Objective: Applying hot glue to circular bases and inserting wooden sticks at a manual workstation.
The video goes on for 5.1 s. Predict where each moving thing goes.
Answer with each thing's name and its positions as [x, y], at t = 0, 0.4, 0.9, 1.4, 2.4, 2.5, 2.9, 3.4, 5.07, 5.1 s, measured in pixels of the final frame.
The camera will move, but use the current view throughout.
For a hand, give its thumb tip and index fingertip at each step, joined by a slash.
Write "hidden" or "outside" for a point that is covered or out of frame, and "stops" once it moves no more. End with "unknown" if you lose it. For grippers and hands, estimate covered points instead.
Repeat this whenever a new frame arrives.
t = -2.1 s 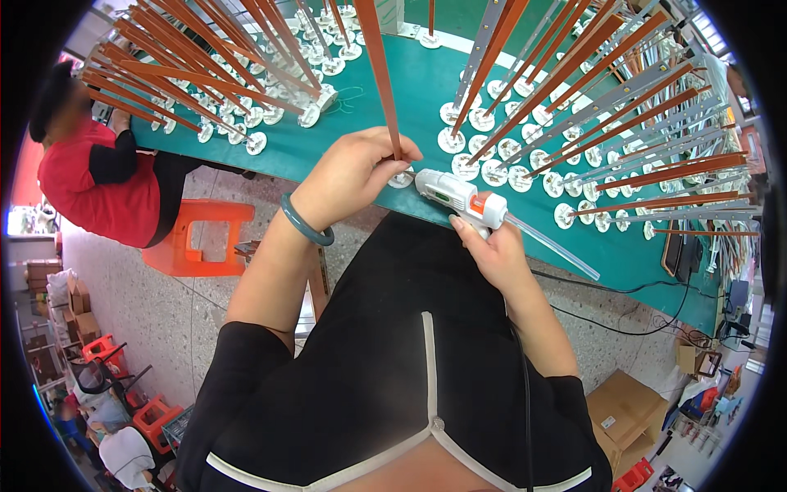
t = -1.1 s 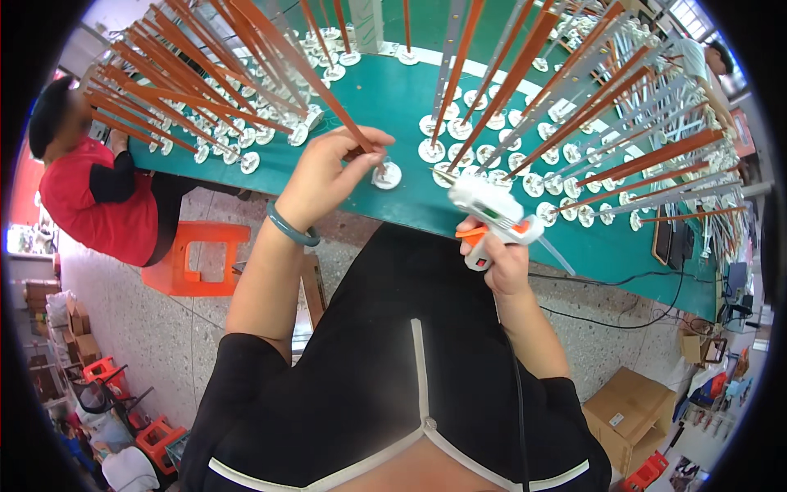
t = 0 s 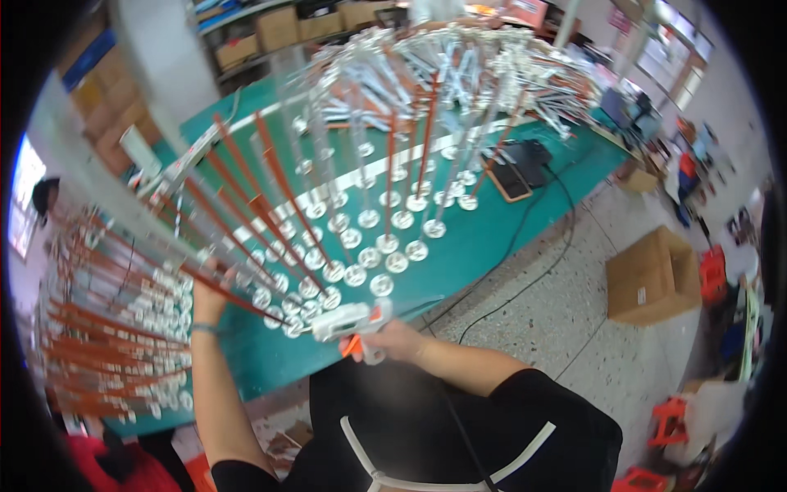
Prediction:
white and orange hot glue gun: [350, 323] [375, 313] [379, 312] [343, 347] [323, 347] [323, 347] [326, 345] [324, 348] [334, 342] [339, 338]
brown strip on round white base: hidden hidden [177, 230] [213, 323] [220, 326] [221, 325] [217, 329] [208, 346] [188, 348] [183, 345]
left hand: [231, 274]/[225, 263] [210, 265]/[199, 252] [202, 253]/[199, 258] [269, 357]/[264, 354] [270, 357]/[266, 353] [269, 357]/[266, 352] [268, 356]/[265, 352] [269, 363]/[269, 359] [249, 352]/[248, 345] [242, 347]/[240, 339]
right hand: [359, 338]/[339, 328] [381, 332]/[357, 317] [386, 331]/[361, 312] [353, 362]/[346, 354] [328, 360]/[330, 349] [328, 359]/[331, 350] [330, 359]/[333, 348] [330, 361]/[334, 351] [341, 358]/[334, 346] [344, 353]/[335, 342]

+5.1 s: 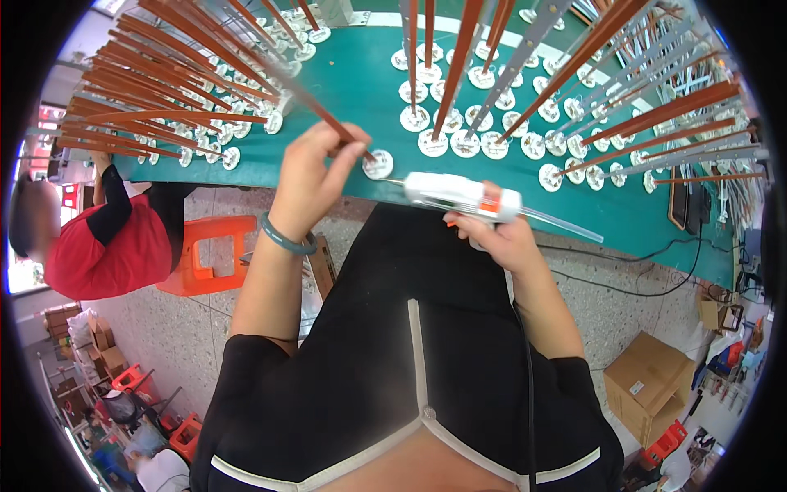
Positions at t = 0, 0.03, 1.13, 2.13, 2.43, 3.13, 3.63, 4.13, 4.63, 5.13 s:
white and orange hot glue gun: [462, 197] [472, 197] [510, 197] [509, 193] [470, 188] [436, 186] stops
brown strip on round white base: [293, 86] [286, 79] outside [368, 7] [368, 7] [368, 7] [368, 7] [368, 7] [368, 7] hidden
brown strip on round white base: hidden hidden hidden [194, 101] [269, 93] [324, 81] [339, 77] [337, 78] [337, 76] [293, 91]
left hand: [356, 143]/[360, 134] [351, 132]/[354, 123] [405, 22]/[402, 10] [237, 124]/[238, 123] [333, 140]/[330, 132] [363, 151]/[359, 141] [364, 152]/[365, 142] [363, 151]/[363, 141] [360, 153]/[367, 148] [364, 158]/[365, 155]
right hand: [459, 220]/[457, 200] [468, 218]/[461, 197] [509, 222]/[490, 187] [509, 219]/[490, 184] [465, 213]/[459, 186] [432, 207]/[440, 196] stops

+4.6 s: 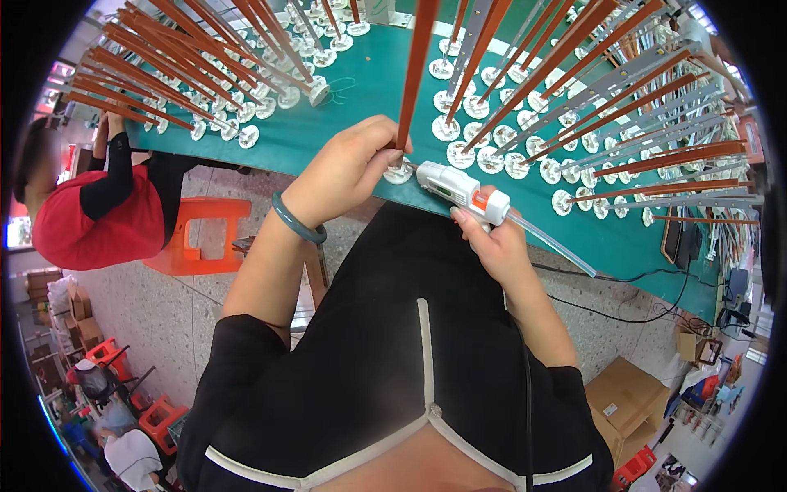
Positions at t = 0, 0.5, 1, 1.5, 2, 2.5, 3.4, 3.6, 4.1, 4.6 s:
white and orange hot glue gun: [462, 193] [458, 195] [455, 194] [457, 198] [459, 200] [495, 205] [504, 206] [517, 212] stops
brown strip on round white base: [414, 74] [380, 77] [388, 90] [390, 93] [384, 65] [448, 18] [439, 25] stops
left hand: [394, 152]/[404, 148] [397, 157]/[400, 154] [393, 156]/[396, 151] [392, 156]/[395, 151] [395, 138]/[396, 136] [435, 60]/[429, 54] [407, 104]/[407, 82] [408, 163]/[416, 149] [293, 88]/[301, 98] [310, 79]/[309, 87]
right hand: [454, 211]/[463, 204] [452, 212]/[462, 205] [451, 214]/[462, 209] [451, 217]/[465, 212] [457, 219]/[464, 210] [484, 226]/[484, 206] [493, 227]/[491, 198] [516, 234]/[499, 200] [521, 231]/[506, 196] [514, 231]/[499, 197]

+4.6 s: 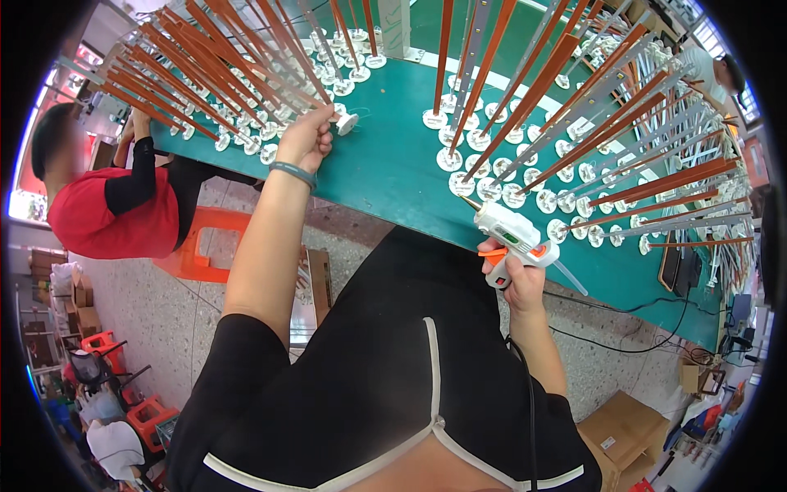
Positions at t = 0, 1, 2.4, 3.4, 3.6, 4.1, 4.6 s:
white and orange hot glue gun: [515, 236] [496, 230] [448, 202] stops
brown strip on round white base: [293, 89] [398, 94] [396, 105] [364, 107] [368, 105] [372, 104] [375, 106]
left hand: [329, 105]/[328, 113] [400, 167]/[400, 159] [402, 165]/[394, 161] [393, 167]/[398, 164] stops
right hand: [509, 256]/[497, 224] [489, 249]/[486, 221] [439, 219]/[447, 208] [442, 220]/[452, 209] [441, 220]/[452, 212] stops

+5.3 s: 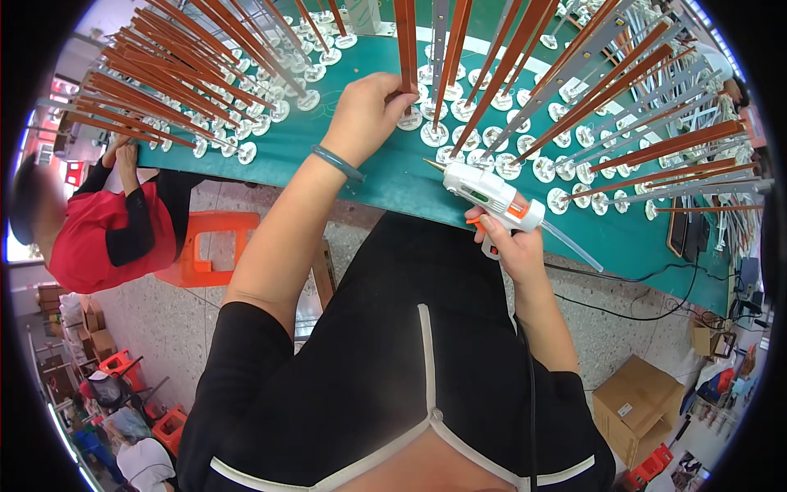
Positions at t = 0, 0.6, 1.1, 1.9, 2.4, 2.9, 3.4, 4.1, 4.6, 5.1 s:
white and orange hot glue gun: [491, 198] [506, 208] [514, 212] [458, 199] [442, 187] [443, 186] [452, 186] [442, 184] stops
brown strip on round white base: [269, 54] [269, 54] [269, 54] [359, 83] [361, 84] [362, 83] [348, 85] [335, 82] stops
left hand: [410, 96]/[409, 87] [398, 138]/[402, 125] [290, 95]/[263, 74] [380, 145]/[381, 136] [384, 145]/[383, 139] [385, 147]/[384, 140] [380, 146]/[383, 141] stops
right hand: [483, 218]/[480, 188] [497, 229]/[492, 198] [511, 235]/[496, 198] [451, 222]/[457, 204] [435, 208]/[443, 195] [436, 210]/[447, 196] [441, 210]/[450, 196] [435, 205]/[443, 190] [435, 206]/[447, 192] [435, 209]/[450, 195]

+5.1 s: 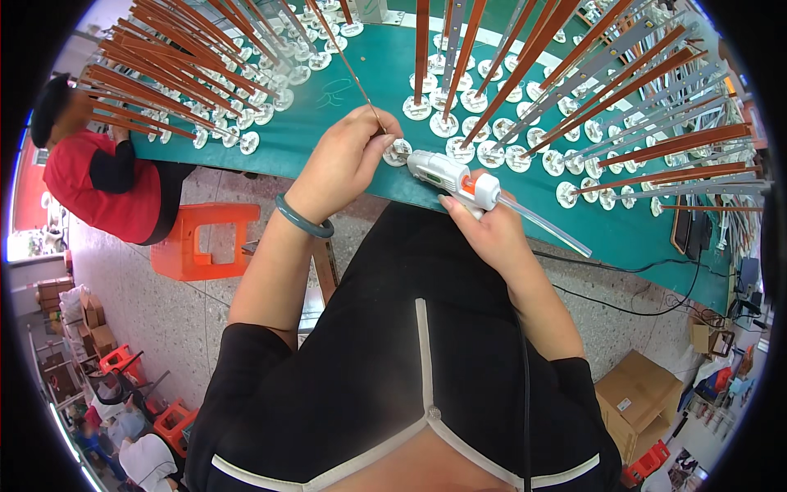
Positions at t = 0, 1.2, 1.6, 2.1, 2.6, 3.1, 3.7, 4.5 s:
white and orange hot glue gun: [454, 178] hidden [513, 175] [506, 178] [460, 191] [448, 186] [440, 183] [447, 182]
brown strip on round white base: [424, 37] outside [396, 13] stops
brown strip on round white base: [350, 71] [417, 40] stops
grey LED strip on round white base: hidden hidden [284, 10] [293, 25] [347, 77] [358, 80] [372, 79] [349, 80]
left hand: [386, 137]/[392, 136] [411, 23]/[410, 16] [322, 31]/[295, 29] [326, 46]/[310, 51] [374, 144]/[372, 134] [381, 153]/[376, 144] [384, 150]/[372, 147] [373, 146]/[379, 140]

